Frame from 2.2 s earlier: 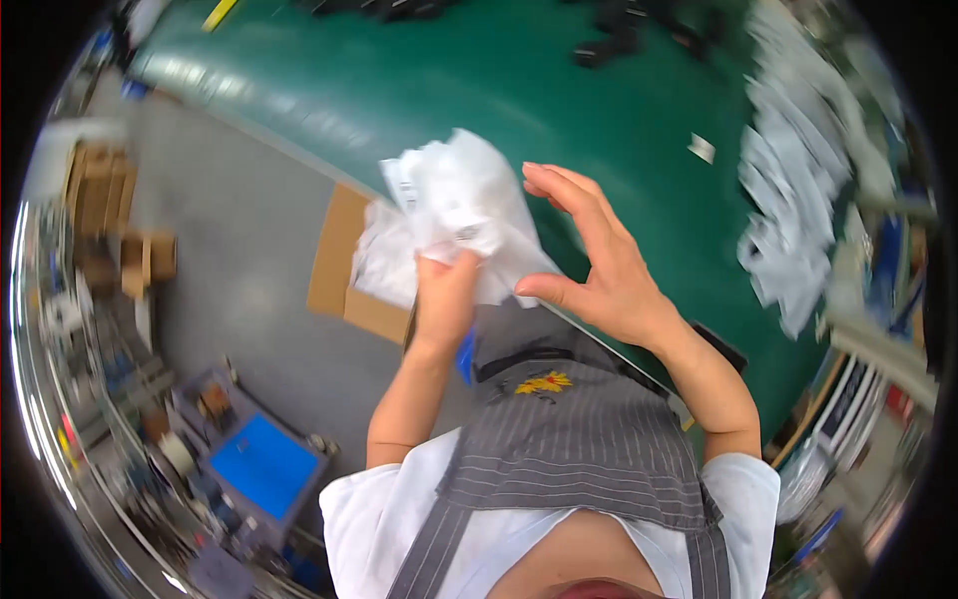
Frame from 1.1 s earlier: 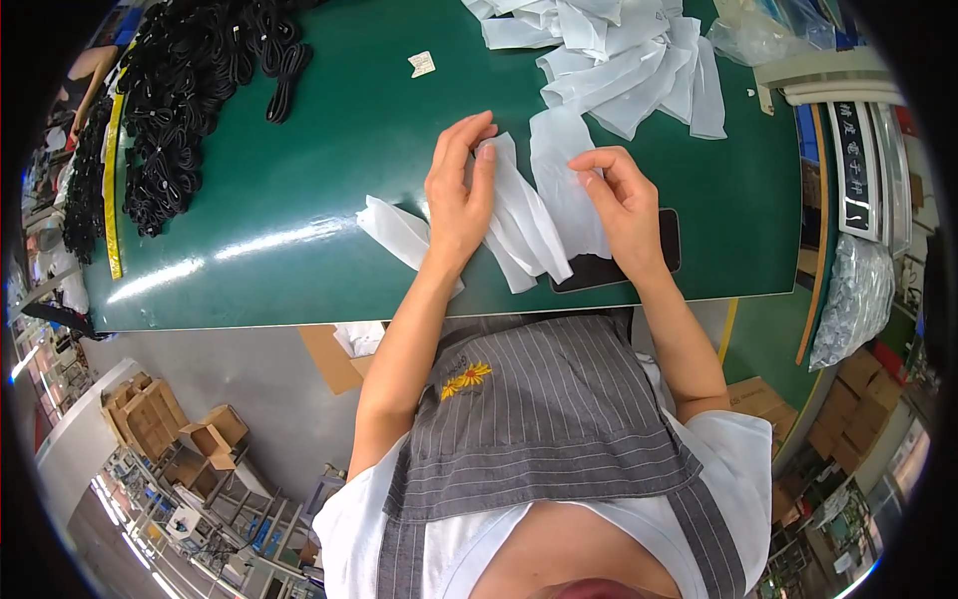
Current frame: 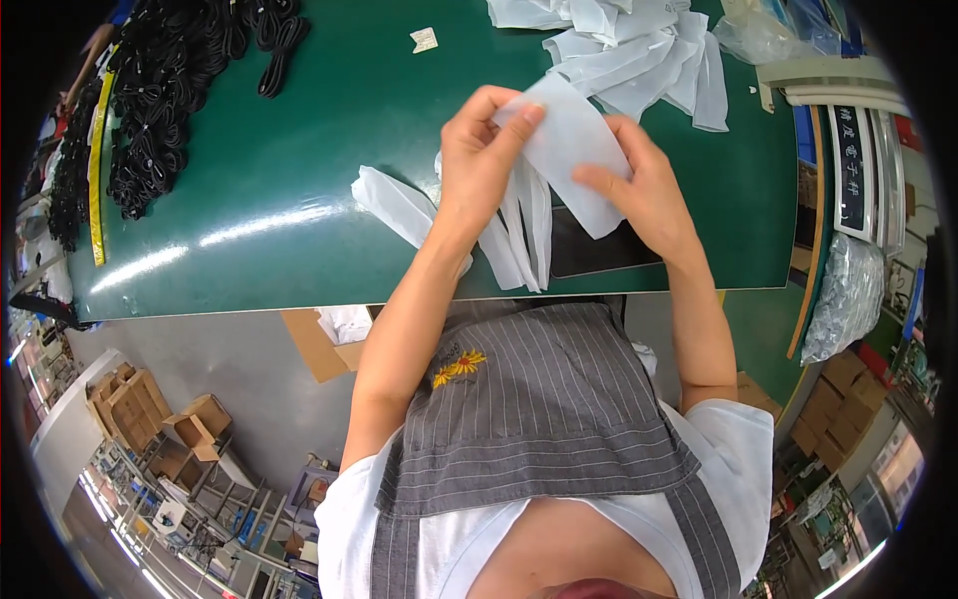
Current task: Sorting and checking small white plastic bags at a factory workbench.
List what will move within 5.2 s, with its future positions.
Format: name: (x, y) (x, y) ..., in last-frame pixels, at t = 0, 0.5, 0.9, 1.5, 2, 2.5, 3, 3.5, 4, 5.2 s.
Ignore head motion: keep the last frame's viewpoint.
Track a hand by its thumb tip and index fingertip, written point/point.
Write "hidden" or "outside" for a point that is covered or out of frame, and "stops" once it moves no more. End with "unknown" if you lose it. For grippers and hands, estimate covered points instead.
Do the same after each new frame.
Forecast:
small white plastic bag: (569, 150) (607, 108) (538, 249) (515, 290) (565, 264) (563, 271) (548, 268) (557, 259) (502, 293) (444, 286)
small white plastic bag: (536, 225) (536, 225) (536, 225) (571, 192) (599, 204) (592, 211) (574, 203) (604, 220) (564, 293) (449, 293)
left hand: (544, 111)/(539, 113) (533, 100)/(503, 59) (537, 214)/(529, 200) (507, 227)/(514, 217) (547, 209)/(558, 205) (544, 224)/(561, 213) (513, 219)/(516, 193) (543, 218)/(536, 185) (476, 239)/(484, 204) (419, 252)/(417, 225)
right hand: (588, 145)/(593, 138) (707, 144)/(700, 138) (587, 237)/(582, 222) (566, 131)/(576, 128) (593, 209)/(607, 189) (585, 217)/(596, 194) (593, 197)/(582, 182) (589, 195)/(585, 180) (552, 250)/(554, 232) (442, 247)/(454, 244)

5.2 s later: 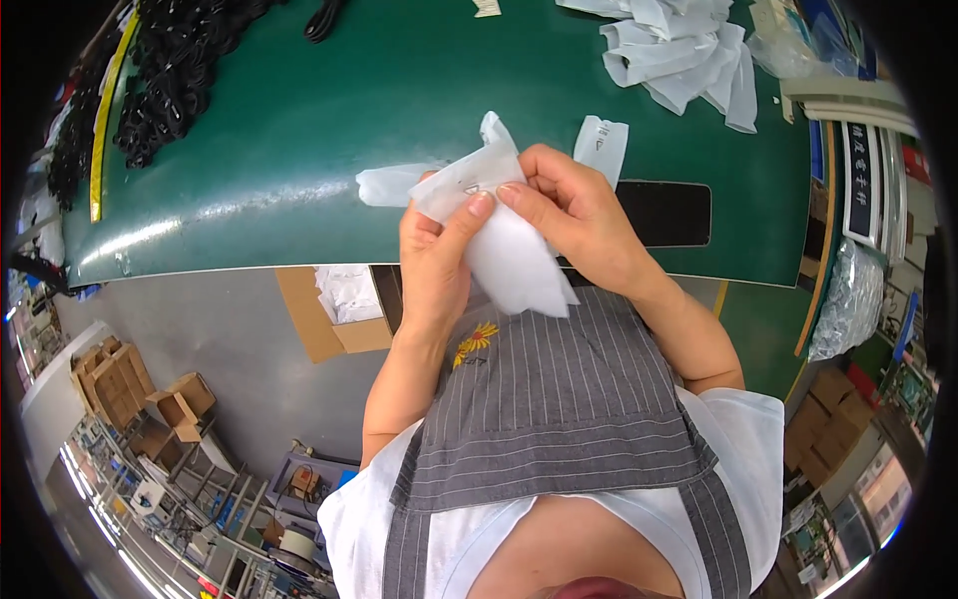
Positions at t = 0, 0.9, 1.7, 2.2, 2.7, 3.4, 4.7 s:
small white plastic bag: (501, 237) (546, 166) (587, 144) (561, 116) (545, 120) (523, 102) (523, 102)
small white plastic bag: (509, 243) (555, 170) (587, 144) (561, 116) (545, 120) hidden hidden
small white plastic bag: (600, 153) (597, 171) (587, 144) (561, 116) (545, 120) hidden hidden
small white plastic bag: (495, 132) (495, 132) (495, 132) (495, 132) (553, 191) (544, 196) (590, 184)
left hand: (483, 196)/(477, 173) (542, 114)/(553, 118) (513, 91)/(488, 60) (502, 160)/(495, 137) (503, 143)/(486, 134) (518, 131)/(507, 119) (502, 129)/(500, 127)
right hand: (505, 196)/(514, 197) (600, 119)/(609, 72) (595, 129)/(598, 111) (567, 98)/(561, 79) (551, 103)/(546, 75) (550, 131)/(555, 124) (547, 98)/(547, 97)

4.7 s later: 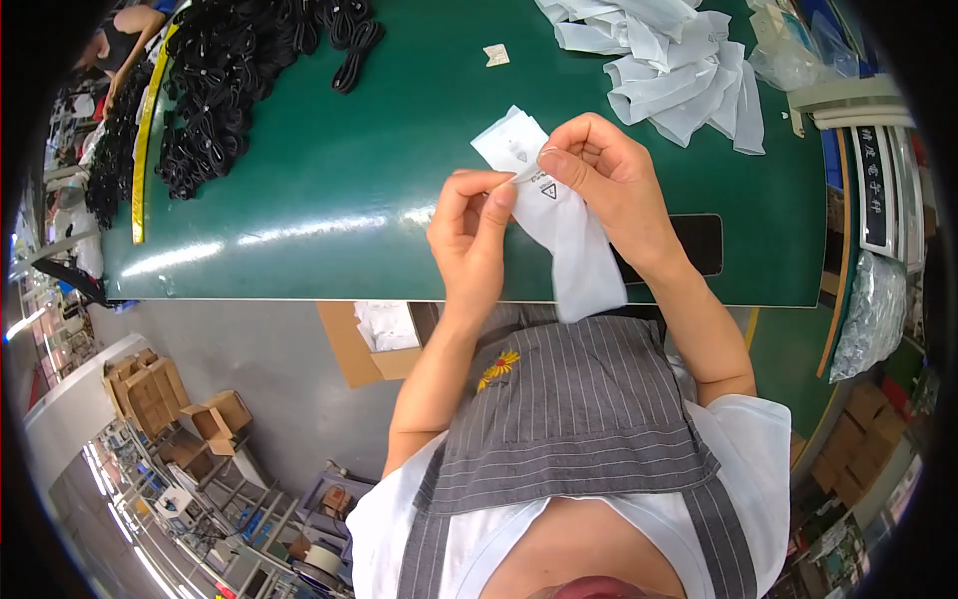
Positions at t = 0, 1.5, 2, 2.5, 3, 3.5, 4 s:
small white plastic bag: (572, 240) (552, 208) (544, 193) (536, 169) stops
small white plastic bag: (437, 237) (437, 237) (437, 237) (498, 255) (498, 238) (537, 260) (526, 217)
left hand: (509, 185)/(508, 182) (483, 137)/(491, 140) (458, 205)/(436, 184) (474, 242)/(459, 224) (457, 205)/(464, 210) (447, 190)/(460, 183) (454, 157)/(455, 159)
right hand: (545, 154)/(546, 152) (603, 223)/(610, 216) (562, 186)/(572, 181) (500, 214)/(502, 200) (529, 228)/(536, 216) (519, 204)/(524, 197) (553, 262)/(548, 273)

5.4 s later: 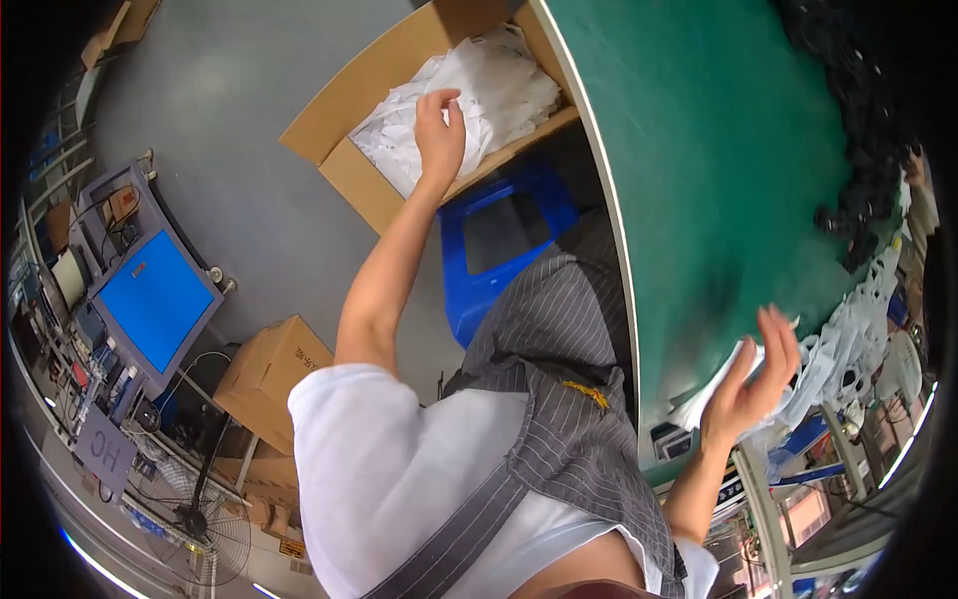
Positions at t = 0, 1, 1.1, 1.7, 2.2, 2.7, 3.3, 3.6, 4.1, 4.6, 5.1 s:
bunch of crumpled white plastic bags: hidden hidden hidden (551, 170) (721, 434) (734, 427) (723, 434) (717, 427) (723, 415) (727, 404) (719, 371)
small white plastic bag: hidden hidden hidden hidden (764, 431) (726, 428) (715, 453) (732, 450) (731, 433) (742, 428) (731, 414)
small white plastic bag: hidden hidden hidden hidden hidden hidden hidden hidden (711, 429) (711, 433) (721, 399)
left hand: (467, 99)/(464, 90) (525, 101)/(510, 89) (519, 103)/(503, 92) (579, 227)/(568, 137) (749, 423)/(739, 419) (750, 435)/(743, 423) (718, 434)/(724, 420) (711, 438)/(723, 422) (732, 422)/(736, 399) (738, 416)/(740, 388) (747, 382)/(741, 341)
right hand: (747, 339)/(760, 314) (671, 231)/(675, 196) (672, 228)/(674, 194) (733, 297)/(782, 228) (763, 438)/(762, 427) (706, 439)/(714, 441) (707, 464)/(733, 431) (734, 457)/(741, 432) (725, 436)/(738, 423) (745, 433)/(744, 411) (717, 428)/(728, 399)

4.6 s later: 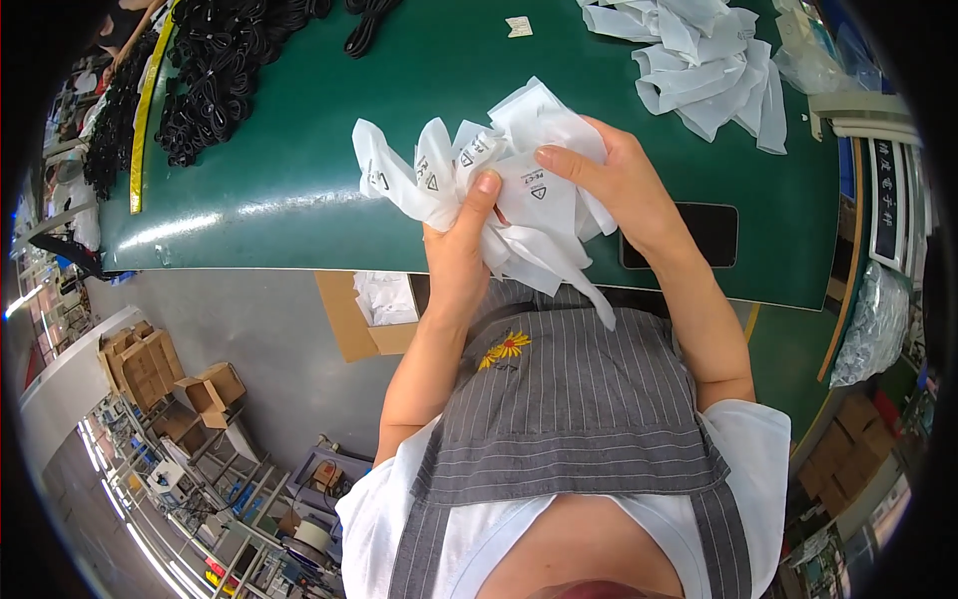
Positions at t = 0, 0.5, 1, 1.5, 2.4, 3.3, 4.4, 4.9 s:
bunch of crumpled white plastic bags: (457, 195) (434, 196) (437, 187) (433, 180) (434, 206) (437, 183) (415, 157) (450, 158)
small white plastic bag: (539, 207) (505, 179) (522, 175) (522, 170) (513, 159) hidden hidden hidden
left hand: (487, 171)/(480, 155) (443, 160)/(442, 148) (454, 155)/(441, 138) (449, 145)/(443, 135) (454, 214)/(462, 212) (481, 179)/(475, 170) (458, 145)/(454, 132) (488, 164)/(479, 140)
right hand: (546, 148)/(546, 135) (539, 194)/(547, 154) (548, 161)/(557, 131) (564, 147)/(575, 121) (517, 199)/(525, 155) (528, 145)/(539, 115) (527, 205)/(518, 156) (510, 142)/(523, 145)

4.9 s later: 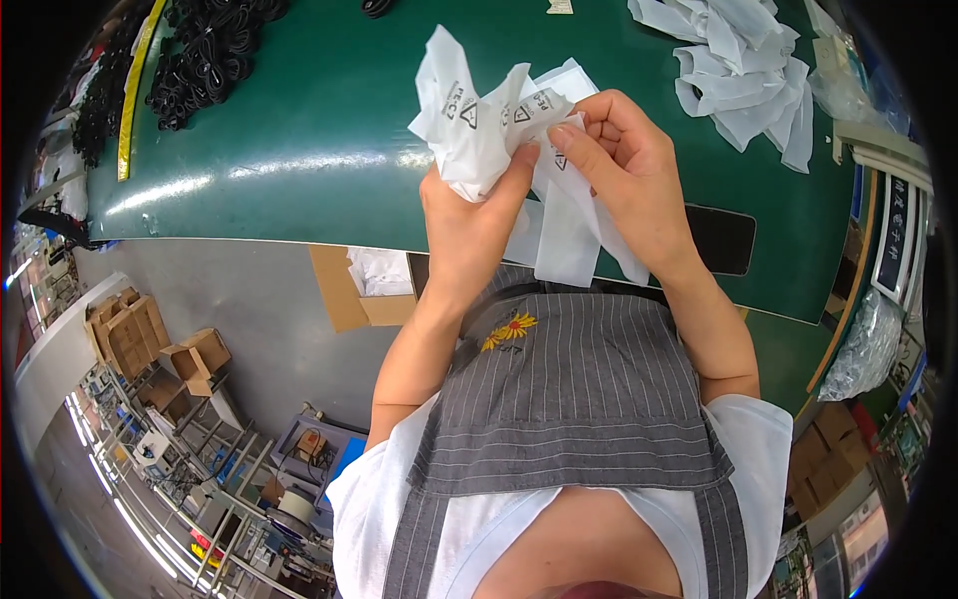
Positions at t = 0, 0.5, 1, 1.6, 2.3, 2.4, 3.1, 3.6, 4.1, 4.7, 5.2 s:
bunch of crumpled white plastic bags: (482, 138) (438, 140) (450, 111) (405, 136) (396, 126) (439, 115) (435, 178) (472, 100) (443, 184) (462, 180) (460, 172)
small white plastic bag: (587, 187) (560, 177) (570, 180) (553, 177) (533, 157) (556, 187) (568, 186) hidden hidden hidden hidden
small white plastic bag: hidden hidden hidden hidden hidden hidden hidden (569, 162) (567, 158) (608, 180) (736, 188)
left hand: (526, 149)/(515, 121) (486, 130)/(489, 128) (509, 140)/(498, 108) (459, 126)/(447, 111) (459, 118)/(445, 99) (482, 124)/(477, 111) (445, 209)/(424, 194) (481, 134)/(467, 106) (464, 175)/(467, 155) (488, 170)/(495, 149) (492, 166)/(495, 142)
right hand: (554, 129)/(564, 133) (595, 119)/(590, 103) (578, 172)/(582, 183) (649, 184)/(640, 184) (651, 201)/(645, 180) (658, 198)/(655, 175) (597, 174)/(621, 155) (602, 135)/(612, 131) (583, 99)/(601, 101) (604, 145)/(624, 137) (766, 131)/(756, 108)

